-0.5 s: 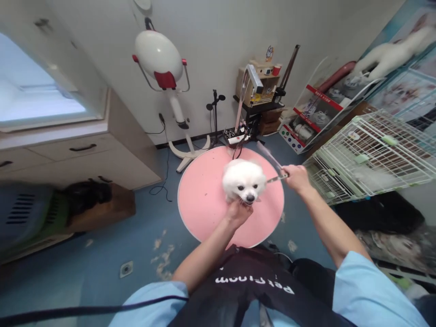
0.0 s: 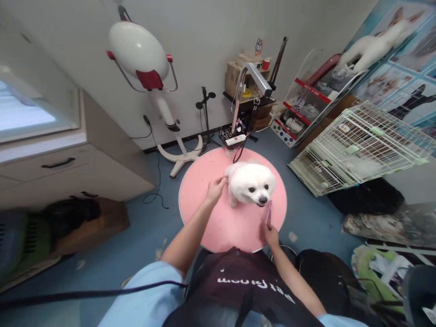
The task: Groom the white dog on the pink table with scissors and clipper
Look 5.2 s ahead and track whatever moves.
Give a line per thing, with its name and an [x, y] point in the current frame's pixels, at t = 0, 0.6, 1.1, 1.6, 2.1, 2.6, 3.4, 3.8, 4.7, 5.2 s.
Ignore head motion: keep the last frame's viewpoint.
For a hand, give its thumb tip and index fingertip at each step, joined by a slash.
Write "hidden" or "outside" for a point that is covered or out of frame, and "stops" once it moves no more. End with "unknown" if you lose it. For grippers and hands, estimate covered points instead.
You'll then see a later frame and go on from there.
silver grooming scissors: [268, 221] [240, 258] [231, 257] [257, 194] [271, 194] [281, 197] [263, 181] [258, 188] stops
purple metal comb: [270, 213] [261, 238] [234, 241] stops
fluffy white dog: [249, 183] [253, 190] [251, 195] [243, 199] [247, 186] [250, 191] [250, 196] stops
left hand: [229, 180]/[231, 181] [240, 172]/[246, 173] [250, 178]/[247, 179] [259, 182]/[256, 187] [261, 201]/[261, 200] [259, 205]/[262, 213] [260, 211]/[264, 217] [259, 215]/[262, 222] [251, 219]/[255, 223] [251, 219]/[254, 223]
right hand: [265, 223]/[265, 229] [241, 246]/[241, 248] [245, 247]/[242, 245] [260, 198]/[258, 196] [263, 196]/[268, 202] [299, 218]/[297, 211] [283, 182]/[279, 177] [278, 185]/[271, 181] [279, 185]/[275, 183] [276, 183]/[272, 182]

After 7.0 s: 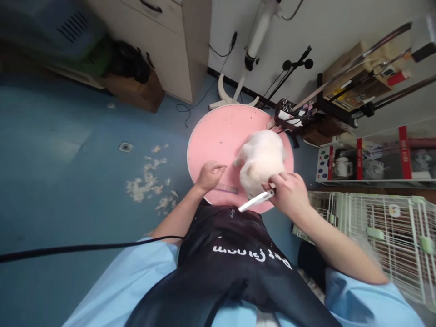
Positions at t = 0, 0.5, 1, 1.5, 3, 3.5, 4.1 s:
silver grooming scissors: [259, 199] [257, 196] [269, 198] [259, 203] [271, 203] [275, 205] [282, 204]
fluffy white dog: [262, 162] [260, 158] [265, 157] [272, 162] [269, 158] stops
left hand: [221, 167]/[223, 168] [250, 171]/[254, 171] [263, 183]/[262, 185] [265, 183]/[259, 181] [267, 187]/[261, 185] stops
right hand: [266, 183]/[269, 185] [266, 183]/[263, 187] [272, 188]/[270, 193] [247, 218]/[248, 215] [270, 225]/[268, 218] [278, 226]/[275, 218] [291, 226]/[286, 217]

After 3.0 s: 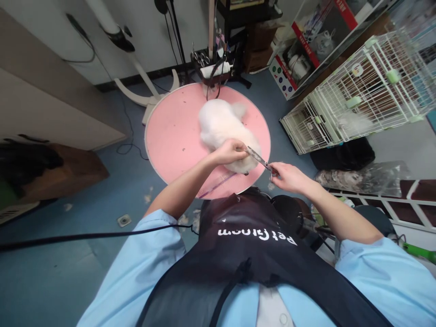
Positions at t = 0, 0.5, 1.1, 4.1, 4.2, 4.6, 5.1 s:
silver grooming scissors: [261, 161] [265, 159] [269, 154] [210, 172] [216, 201] [224, 188] [215, 187]
purple metal comb: [218, 184] [218, 184] [218, 184] [214, 150] [211, 166] [220, 178] [218, 176]
fluffy white dog: [225, 132] [225, 131] [224, 132] hidden hidden [233, 119] [234, 124]
right hand: [273, 177]/[268, 173] [278, 173]/[272, 168] [286, 164]/[279, 161] [223, 172]/[219, 172] [224, 184]/[220, 184] [231, 190]/[229, 187] [224, 187]/[220, 182]

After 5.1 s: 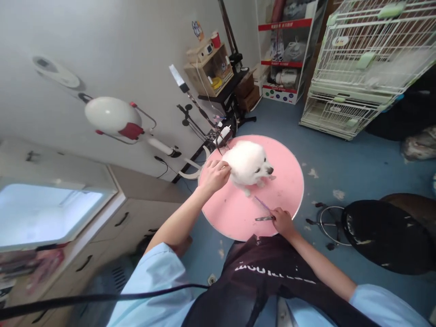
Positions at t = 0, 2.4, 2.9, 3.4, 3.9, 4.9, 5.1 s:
silver grooming scissors: [266, 219] [239, 187] [239, 186] [239, 171] [240, 156] [258, 160] [258, 159]
right hand: [274, 216]/[268, 213] [247, 204]/[241, 201] [245, 205]/[240, 200] unknown

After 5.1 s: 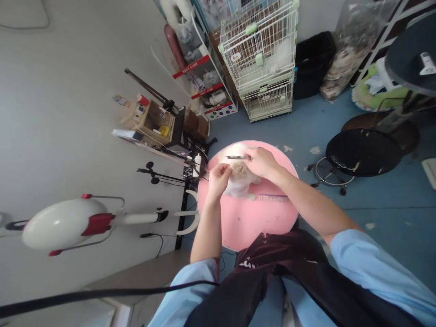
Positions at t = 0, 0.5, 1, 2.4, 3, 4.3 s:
silver grooming scissors: [239, 157] [250, 138] [256, 171] [258, 170] [262, 167] [250, 181]
left hand: [231, 167]/[231, 169] [236, 163]/[234, 165] [238, 163]/[238, 165] [239, 162]/[238, 164] [237, 163]/[237, 165] [236, 164]/[236, 166]
right hand: [246, 160]/[244, 162] [252, 159]/[250, 155] [268, 186]/[266, 178] [274, 185]/[272, 181] [275, 182]/[272, 177] [264, 195]/[262, 190]

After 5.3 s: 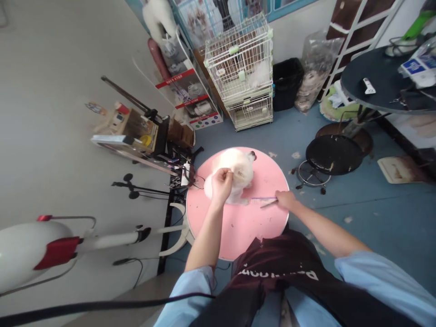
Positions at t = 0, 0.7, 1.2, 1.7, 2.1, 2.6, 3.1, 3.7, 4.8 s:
silver grooming scissors: [270, 203] [260, 208] [274, 192] [271, 150] [228, 154] [215, 155] [222, 158] [206, 168] [215, 154]
purple metal comb: [264, 199] [246, 200] [248, 182] [245, 165] [216, 173] [197, 168] [203, 164] [194, 180] [206, 171]
fluffy white dog: [234, 172] [233, 171] [231, 175] [229, 178] [227, 181] stops
left hand: [230, 173]/[232, 174] [212, 197]/[216, 195] unknown
right hand: [278, 199]/[277, 197] [261, 198]/[259, 202] [264, 181]/[267, 186] [252, 148]/[250, 154] [211, 152]/[213, 155] [207, 155]/[211, 155] [209, 157]/[212, 159] [205, 166]/[208, 166] [216, 161]/[221, 164]

